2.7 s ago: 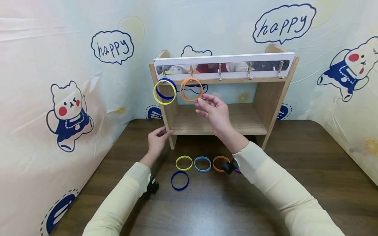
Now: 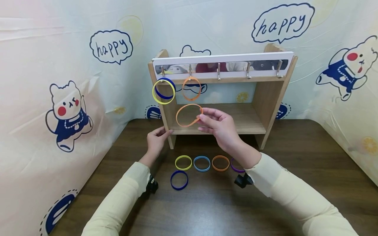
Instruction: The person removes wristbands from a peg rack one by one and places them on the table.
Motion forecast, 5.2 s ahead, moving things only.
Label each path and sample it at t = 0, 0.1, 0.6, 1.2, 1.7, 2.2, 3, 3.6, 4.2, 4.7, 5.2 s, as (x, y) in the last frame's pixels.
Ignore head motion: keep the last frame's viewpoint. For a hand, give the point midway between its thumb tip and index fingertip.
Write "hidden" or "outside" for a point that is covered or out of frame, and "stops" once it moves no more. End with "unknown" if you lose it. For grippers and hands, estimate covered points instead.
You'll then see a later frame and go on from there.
orange wristband: (189, 115) (190, 119) (194, 138) (196, 157) (197, 171) (199, 178) (200, 182) stops
right hand: (195, 112) (195, 116) (198, 134) (199, 153) (200, 167) (202, 174) (202, 178) (202, 178) (201, 179) (203, 178) (204, 159)

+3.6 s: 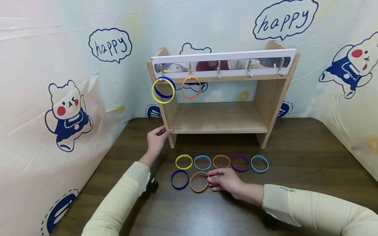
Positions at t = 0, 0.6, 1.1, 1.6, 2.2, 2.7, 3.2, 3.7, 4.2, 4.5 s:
right hand: (202, 178) (202, 179) (203, 178) (205, 158) (202, 125) (197, 103) (195, 92) stops

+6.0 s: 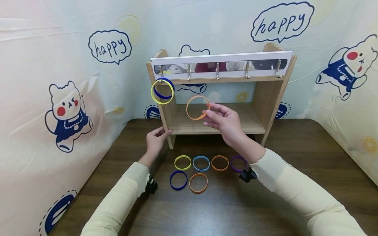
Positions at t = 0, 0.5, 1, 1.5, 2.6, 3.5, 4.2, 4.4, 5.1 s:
orange wristband: (198, 108) (205, 121) (210, 136) (212, 148) (219, 169) (221, 181) stops
right hand: (201, 108) (209, 121) (213, 134) (215, 146) (222, 167) (223, 177) stops

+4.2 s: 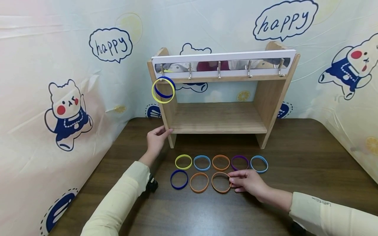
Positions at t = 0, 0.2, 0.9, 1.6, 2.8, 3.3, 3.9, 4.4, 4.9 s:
right hand: (223, 178) (223, 178) (223, 178) (224, 176) (195, 121) (178, 103) (168, 95) (165, 96) (164, 92)

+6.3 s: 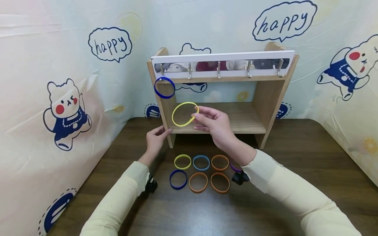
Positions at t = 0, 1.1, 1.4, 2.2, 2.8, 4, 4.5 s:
yellow wristband: (185, 114) (212, 141) (219, 147) (237, 165) (242, 178) (242, 183) (241, 183)
right hand: (190, 111) (216, 136) (222, 142) (241, 161) (246, 173) (244, 178) (244, 178)

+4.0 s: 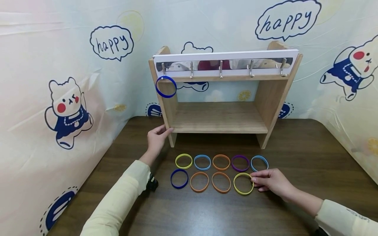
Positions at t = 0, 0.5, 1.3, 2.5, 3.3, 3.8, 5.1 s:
right hand: (245, 178) (245, 178) (239, 154) (187, 102) (169, 91) stops

